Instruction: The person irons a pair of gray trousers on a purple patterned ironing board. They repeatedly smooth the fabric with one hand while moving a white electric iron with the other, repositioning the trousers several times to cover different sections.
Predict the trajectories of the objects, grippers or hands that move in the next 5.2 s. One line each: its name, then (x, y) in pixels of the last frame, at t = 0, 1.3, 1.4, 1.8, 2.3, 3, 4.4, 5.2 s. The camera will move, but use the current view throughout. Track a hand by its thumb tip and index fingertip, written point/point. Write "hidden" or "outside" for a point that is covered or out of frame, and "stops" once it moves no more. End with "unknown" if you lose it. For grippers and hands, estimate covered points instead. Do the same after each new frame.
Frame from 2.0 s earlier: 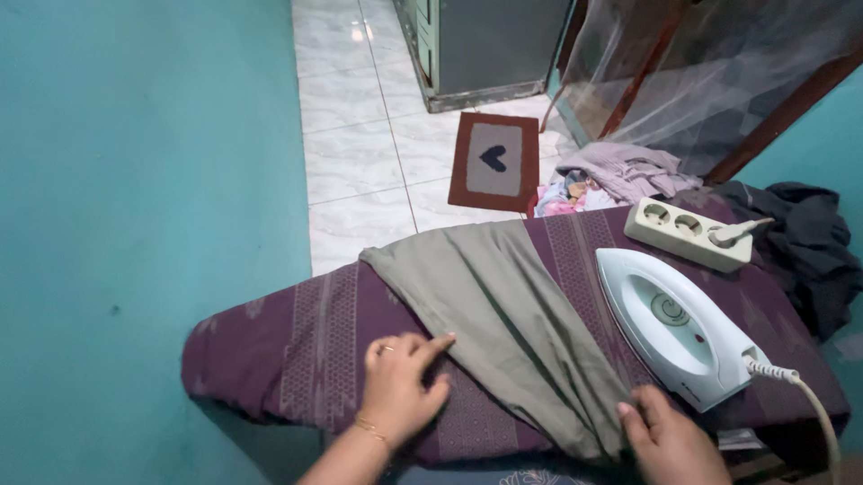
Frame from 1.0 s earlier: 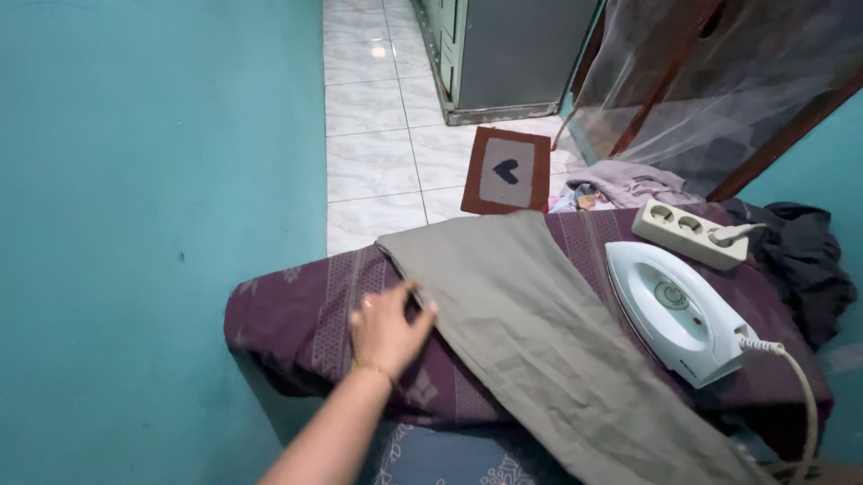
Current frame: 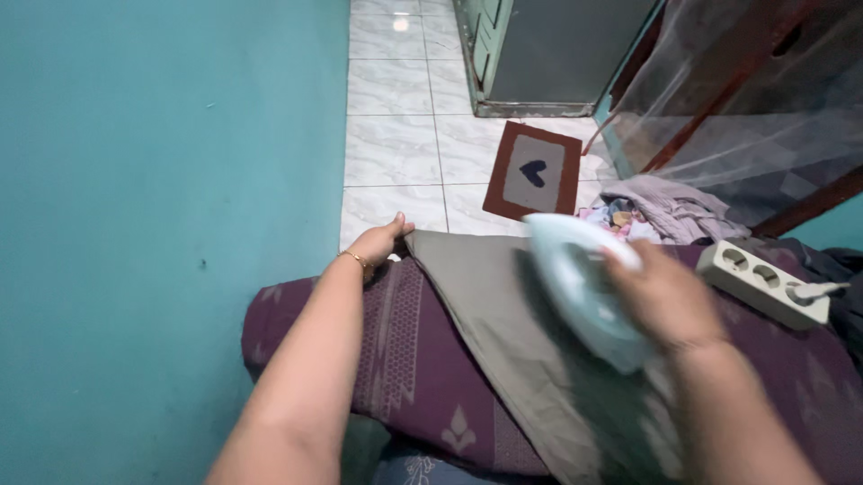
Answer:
gray trousers: (512, 323) (573, 305) (576, 304) (498, 320) (535, 293) (539, 349) (523, 341) (525, 339)
white electric iron: (587, 286) (461, 285) (464, 296) (573, 329) (511, 362) (587, 297) (581, 309) (617, 319)
left hand: (402, 214)/(417, 229) (398, 208)/(412, 218) (399, 208)/(411, 219) (428, 253)/(411, 215) (424, 246)/(411, 208) (426, 241)/(413, 223) (416, 234)/(420, 225) (418, 234)/(419, 221)
right hand: (610, 261)/(625, 259) (454, 255)/(484, 257) (460, 269)/(488, 270) (576, 306)/(607, 311) (522, 356)/(550, 345) (594, 279)/(623, 268) (583, 287)/(613, 291) (628, 294)/(662, 299)

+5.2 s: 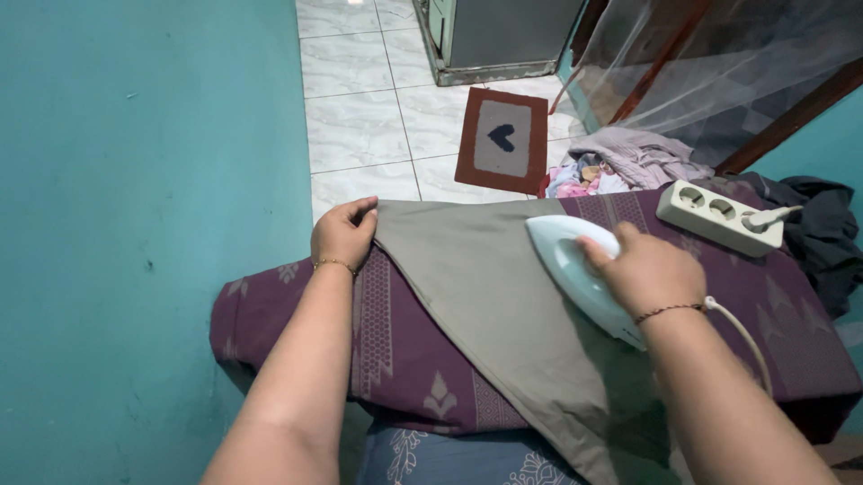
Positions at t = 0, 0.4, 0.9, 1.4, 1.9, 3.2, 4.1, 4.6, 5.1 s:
gray trousers: (492, 303) (504, 277) (483, 289) (482, 281) (477, 290) (477, 284) (501, 292) (506, 298) (502, 268)
white electric iron: (583, 272) (507, 354) (574, 318) (573, 323) (573, 323) (559, 307) (617, 297) (597, 242) (535, 329)
cream power strip: (720, 217) (720, 217) (720, 217) (718, 213) (781, 202) stops
right hand: (578, 243)/(614, 245) (512, 353)/(548, 341) (589, 292)/(602, 276) (730, 244)/(738, 195) (592, 252)/(602, 250) (573, 291)/(589, 279) (615, 258)/(640, 266) (587, 201)/(611, 203) (525, 321)/(552, 316)

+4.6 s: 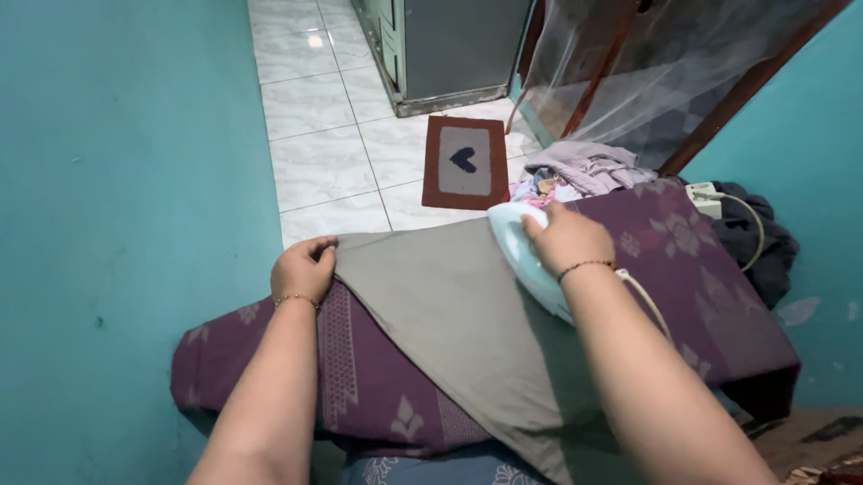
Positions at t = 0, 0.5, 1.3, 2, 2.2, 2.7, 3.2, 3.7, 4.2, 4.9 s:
gray trousers: (465, 317) (458, 288) (465, 304) (453, 403) (445, 389) (449, 367) (429, 330) (425, 329) (425, 331) (433, 327)
white electric iron: (533, 256) (477, 345) (713, 243) stops
left hand: (331, 248)/(331, 240) (334, 247)/(333, 239) (291, 225)/(265, 193) (372, 291)/(364, 259) (372, 264)/(352, 250) (282, 228)/(264, 227) (332, 385)/(326, 366) (297, 410)/(283, 384) (344, 408)/(335, 391) (258, 391)/(255, 387)
right hand: (521, 219)/(545, 218) (470, 339)/(497, 331) (655, 330)/(670, 308) (697, 450)/(706, 440) (777, 448)/(796, 448) (777, 312)/(799, 301) (711, 251)/(726, 226) (723, 299)/(733, 303) (736, 315)/(736, 320) (778, 317)/(764, 323)

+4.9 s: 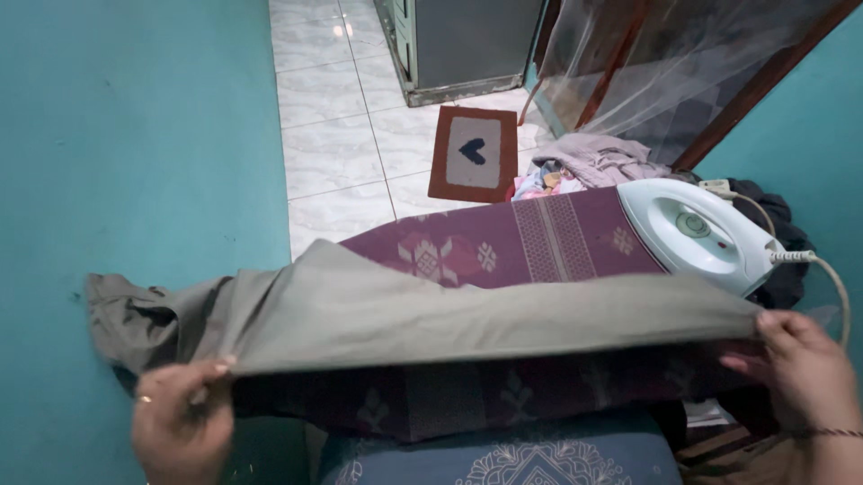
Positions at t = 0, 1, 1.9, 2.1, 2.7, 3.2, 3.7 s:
gray trousers: (405, 321) (381, 341) (408, 346) (398, 340) (411, 343) (397, 344) (375, 337)
left hand: (226, 378)/(222, 373) (196, 378)/(212, 384) (338, 254)/(334, 239) (323, 261)/(315, 245) (256, 414)/(262, 432) (251, 401)/(244, 432) (189, 436)/(204, 450)
right hand: (765, 319)/(752, 325) (626, 263)/(646, 257) (674, 315)/(702, 322) (698, 316)/(731, 319) (697, 210)/(725, 194) (624, 281)/(620, 269) (638, 267)/(633, 257)

